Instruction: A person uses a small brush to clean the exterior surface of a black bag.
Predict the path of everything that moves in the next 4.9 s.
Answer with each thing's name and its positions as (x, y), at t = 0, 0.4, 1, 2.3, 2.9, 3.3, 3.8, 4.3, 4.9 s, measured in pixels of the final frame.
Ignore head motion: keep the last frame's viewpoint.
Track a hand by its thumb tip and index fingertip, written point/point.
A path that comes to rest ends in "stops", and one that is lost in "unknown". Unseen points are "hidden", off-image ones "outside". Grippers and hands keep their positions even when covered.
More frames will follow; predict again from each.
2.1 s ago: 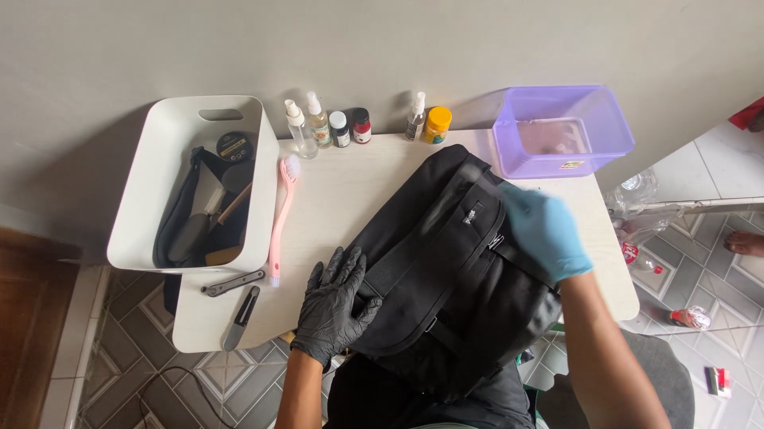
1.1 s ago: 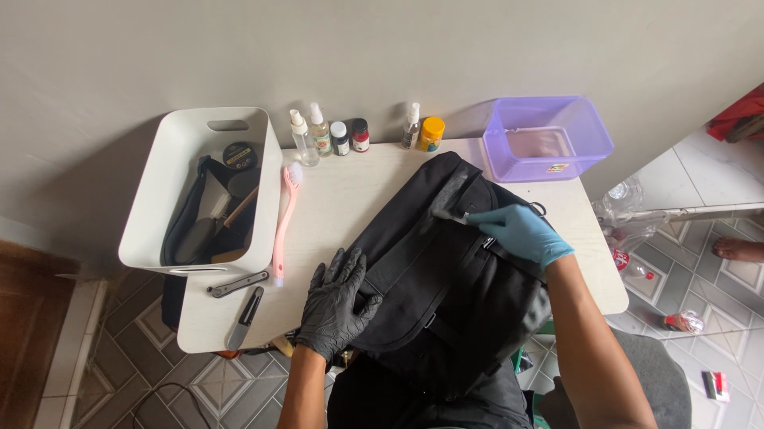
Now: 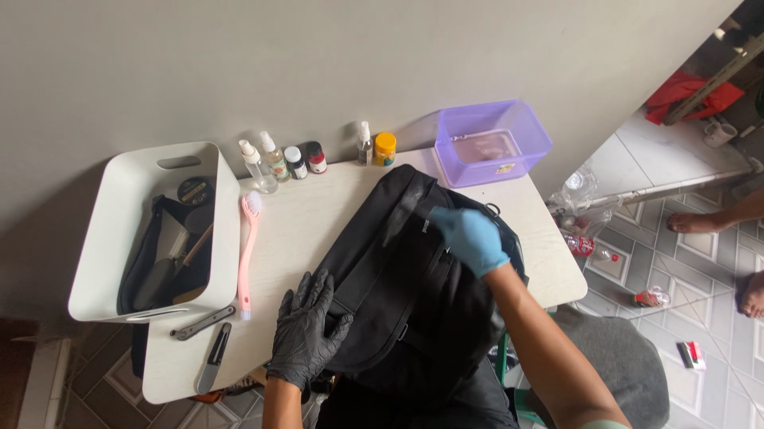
small grey toothbrush: (420, 212) (393, 245) (391, 257) (418, 228) (421, 225) (409, 242) (423, 215) (393, 255) (402, 240)
right hand: (439, 227)/(429, 218) (425, 254)/(412, 244) (424, 265)/(412, 253) (432, 252)/(424, 242) (436, 251)/(428, 239) (437, 255)/(429, 249) (437, 241)/(431, 233) (420, 260)/(411, 249) (428, 251)/(420, 239)

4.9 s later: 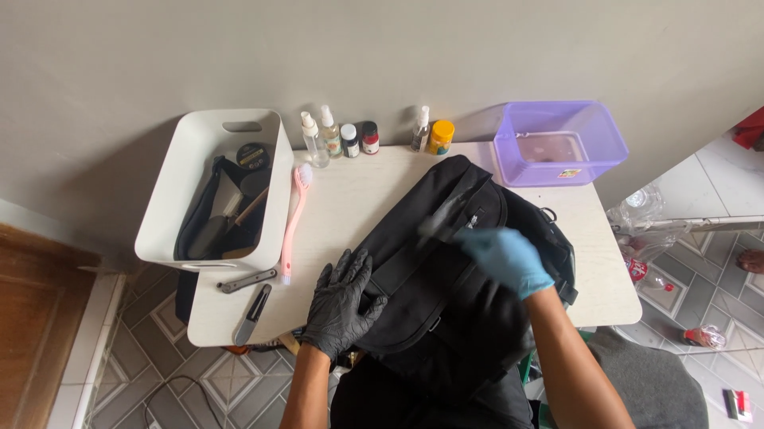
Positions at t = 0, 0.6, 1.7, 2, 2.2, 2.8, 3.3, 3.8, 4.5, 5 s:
small grey toothbrush: (441, 234) (458, 224) (433, 256) (441, 248) (451, 230) (446, 237) (485, 203) (452, 229) (460, 218) (446, 231)
right hand: (466, 248)/(459, 235) (480, 242)/(474, 232) (470, 258)/(457, 244) (475, 252)/(465, 241) (477, 243)/(470, 237) (478, 245)/(467, 237) (500, 228)/(488, 219) (477, 246)/(464, 238) (475, 239)/(470, 229) (465, 254)/(457, 239)

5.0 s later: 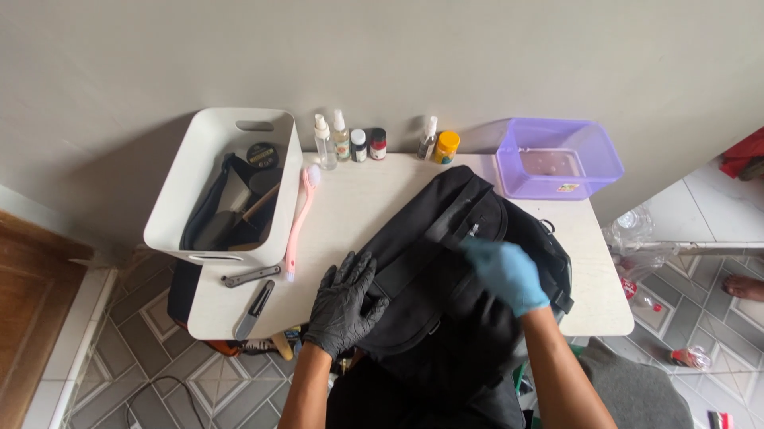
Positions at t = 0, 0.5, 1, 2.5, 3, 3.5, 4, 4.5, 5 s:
small grey toothbrush: (448, 240) (420, 278) (444, 246) (432, 268) (473, 227) (452, 242) (442, 247) (472, 221) (463, 229)
right hand: (466, 263)/(458, 248) (451, 276)/(441, 262) (467, 265)/(459, 255) (462, 268)/(457, 255) (486, 250)/(481, 238) (474, 263)/(465, 247) (467, 260)/(459, 250) (485, 247)/(478, 233) (475, 254)/(469, 240)

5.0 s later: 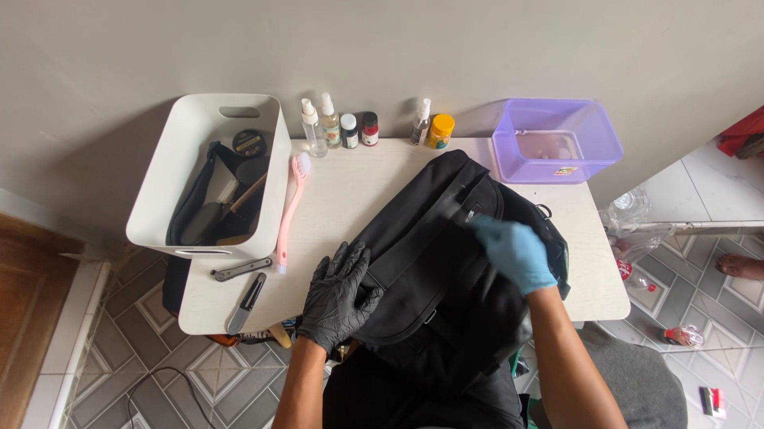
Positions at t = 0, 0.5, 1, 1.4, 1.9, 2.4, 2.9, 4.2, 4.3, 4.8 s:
small grey toothbrush: (460, 216) (538, 155) (534, 145) (456, 210) (477, 194) (492, 175) (484, 176) (472, 178) (486, 166) (478, 175)
right hand: (472, 242)/(465, 227) (550, 174)/(545, 162) (550, 147)/(542, 145) (488, 212)/(481, 201) (494, 207)/(488, 195) (508, 194)/(501, 182) (498, 198)/(493, 183) (488, 197)/(482, 185) (497, 184)/(491, 173) (492, 197)/(487, 186)

